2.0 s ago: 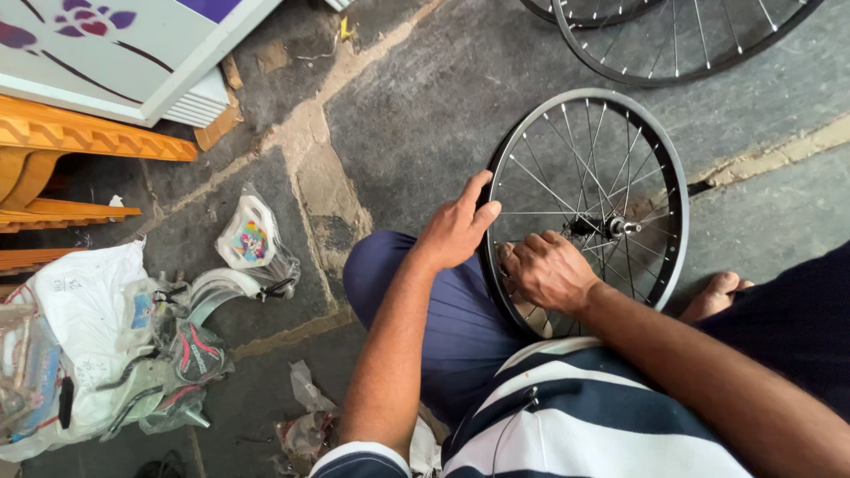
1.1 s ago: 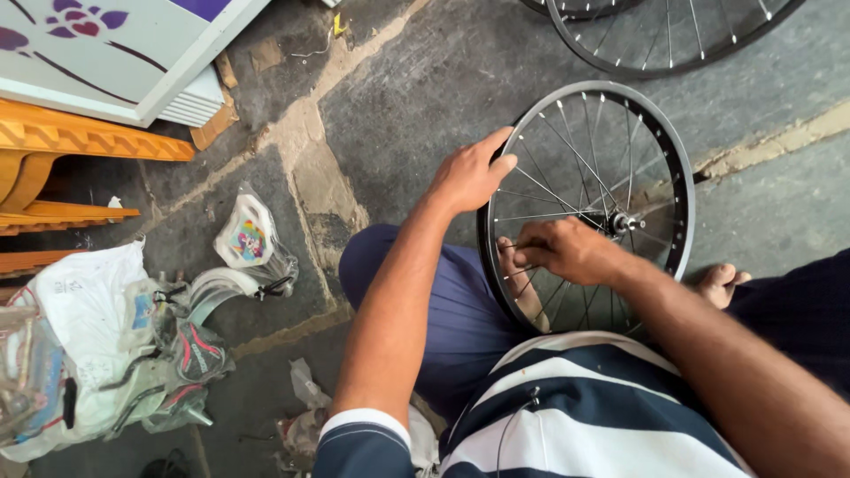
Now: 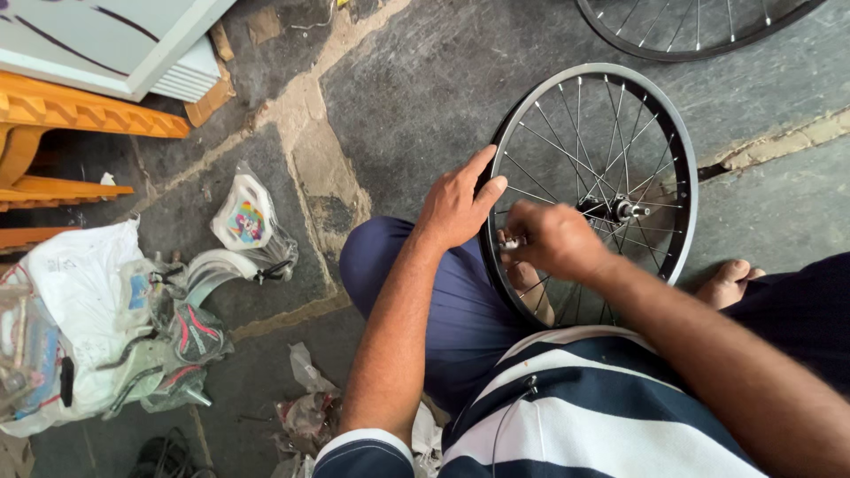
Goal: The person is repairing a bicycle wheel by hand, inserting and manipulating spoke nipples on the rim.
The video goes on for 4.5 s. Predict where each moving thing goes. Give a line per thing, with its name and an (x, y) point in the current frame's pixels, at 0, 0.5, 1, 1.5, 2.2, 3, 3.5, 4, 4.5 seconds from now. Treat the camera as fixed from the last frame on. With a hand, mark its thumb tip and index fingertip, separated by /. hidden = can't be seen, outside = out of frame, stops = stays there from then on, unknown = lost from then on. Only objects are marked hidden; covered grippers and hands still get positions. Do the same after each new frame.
left hand: (503, 178)/(490, 145) (502, 178)/(489, 145) (501, 177)/(489, 144) (503, 178)/(489, 144) (505, 177)/(493, 143) (528, 127)/(520, 96) (495, 185)/(480, 150) (497, 181)/(484, 149) (501, 187)/(486, 153)
right hand: (510, 259)/(508, 236) (512, 263)/(499, 230) (507, 255)/(503, 238) (510, 255)/(515, 231) (512, 256)/(519, 233) (509, 246)/(510, 236) (503, 242)/(501, 234) (507, 266)/(499, 231) (505, 238)/(507, 250)

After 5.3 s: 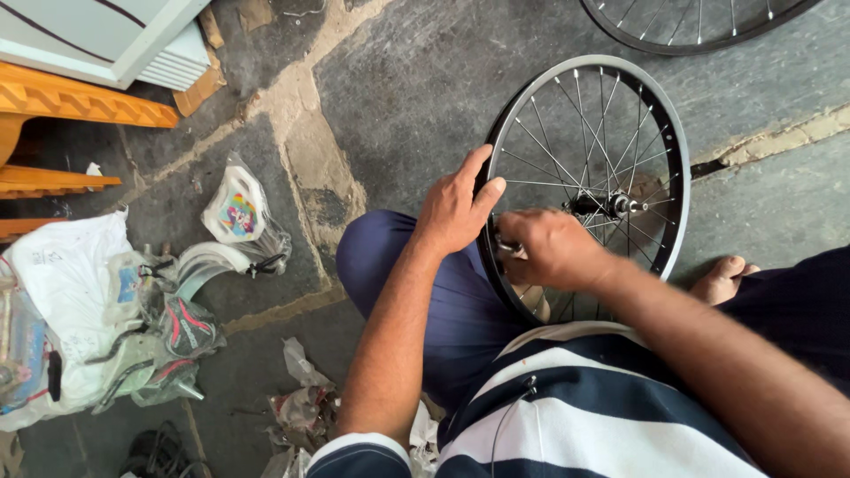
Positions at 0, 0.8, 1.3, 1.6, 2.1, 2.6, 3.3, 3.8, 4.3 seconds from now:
right hand: (509, 262)/(517, 243) (506, 251)/(511, 234) (512, 264)/(504, 234) (512, 250)/(511, 228) (509, 256)/(511, 230) (508, 246)/(495, 222) (508, 260)/(505, 229) stops

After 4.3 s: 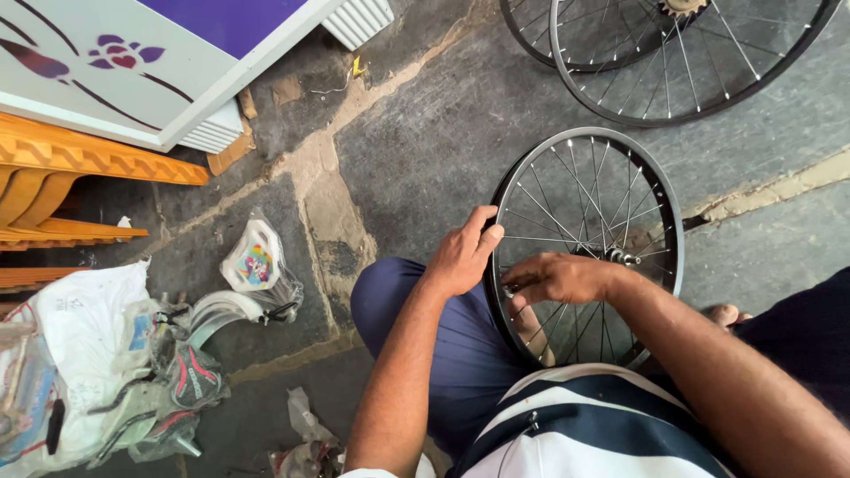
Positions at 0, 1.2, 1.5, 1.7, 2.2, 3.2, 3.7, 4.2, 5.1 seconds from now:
black-rimmed spoked bicycle wheel without sprocket: (586, 252) (583, 244) (571, 244) (571, 241) (578, 249) (571, 242) stops
small round metal spoke wrench: (511, 287) (513, 295) (518, 283) (513, 265) (504, 282) (500, 274) (506, 274) (506, 282) (505, 283)
left hand: (498, 226)/(493, 209) (522, 181)/(509, 155) (497, 215)/(485, 182) (489, 223)/(477, 195) (487, 222)/(481, 201) stops
right hand: (517, 305)/(506, 279) (506, 289)/(506, 283) (524, 294)/(521, 277) (514, 283)/(508, 266) (508, 299)/(496, 264) (509, 288)/(505, 271) (502, 291)/(504, 267) (505, 290)/(501, 265) (505, 306)/(506, 281)

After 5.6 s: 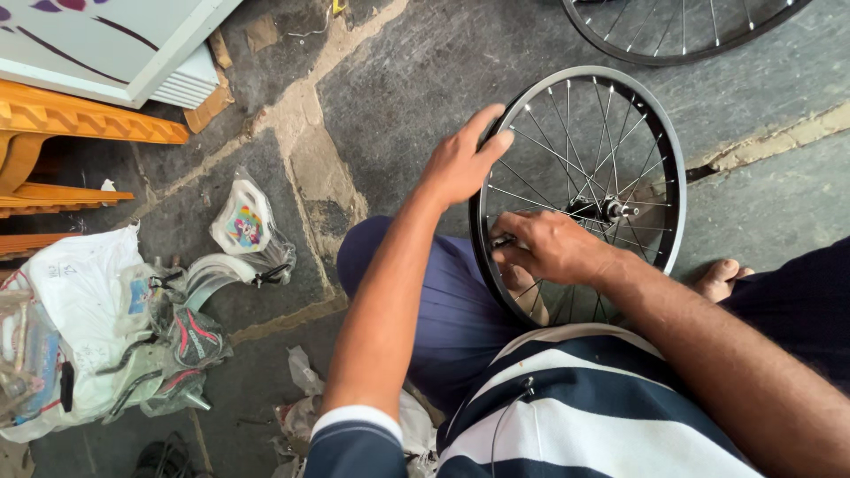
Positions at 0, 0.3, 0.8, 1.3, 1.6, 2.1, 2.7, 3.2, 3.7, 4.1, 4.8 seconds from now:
left hand: (503, 140)/(496, 113) (505, 167)/(495, 134) (492, 190)/(480, 160) (494, 189)/(482, 161) stops
right hand: (498, 253)/(502, 235) (521, 246)/(519, 229) (508, 236)/(504, 234) (511, 245)/(515, 237) (499, 253)/(498, 229) (502, 250)/(504, 240) (504, 258)/(506, 238) (503, 255)/(505, 229) (505, 258)/(509, 236) (509, 241)/(501, 222) (503, 253)/(505, 224)

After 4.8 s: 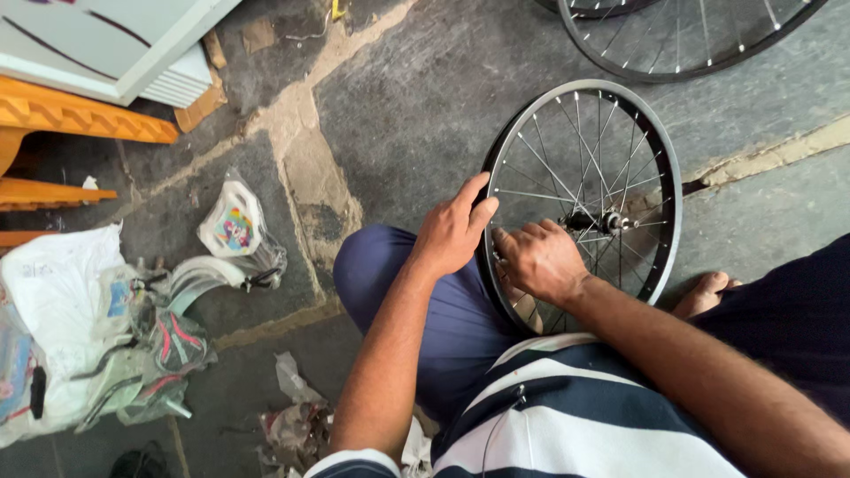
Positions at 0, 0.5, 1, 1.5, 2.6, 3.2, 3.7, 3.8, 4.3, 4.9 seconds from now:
small round metal spoke wrench: hidden hidden (509, 255) hidden (511, 235) (500, 239) stops
right hand: (497, 264)/(499, 235) (501, 260)/(505, 253) (508, 272)/(506, 248) (500, 267)/(499, 239) (509, 251)/(509, 234) (497, 260)/(491, 236) (501, 255)/(503, 243) (499, 258)/(502, 236) (496, 268)/(491, 232) (501, 249)/(500, 239)

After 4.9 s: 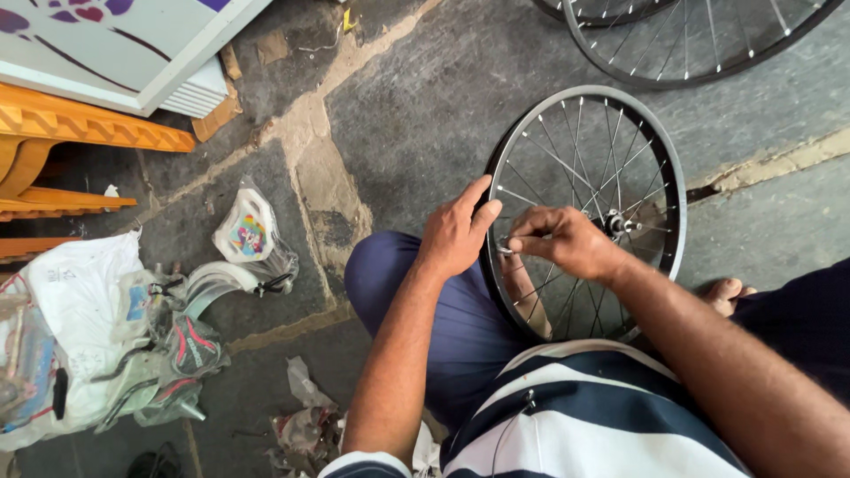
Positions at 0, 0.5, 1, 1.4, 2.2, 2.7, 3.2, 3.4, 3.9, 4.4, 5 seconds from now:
left hand: (498, 201)/(488, 175) (501, 205)/(490, 177) (499, 205)/(490, 176) (501, 206)/(491, 178) (496, 203)/(488, 177) (519, 154)/(510, 130) (487, 209)/(478, 181) (485, 206)/(477, 181) (490, 211)/(482, 184) (493, 208)/(484, 179) (494, 208)/(486, 179)
right hand: (510, 252)/(509, 242) (511, 264)/(507, 236) (506, 266)/(510, 239) (511, 264)/(508, 239) (508, 259)/(504, 236) (505, 257)/(502, 244) (504, 260)/(504, 242) (503, 242)/(498, 239) (510, 263)/(505, 246) (502, 269)/(509, 249) (502, 267)/(507, 246)

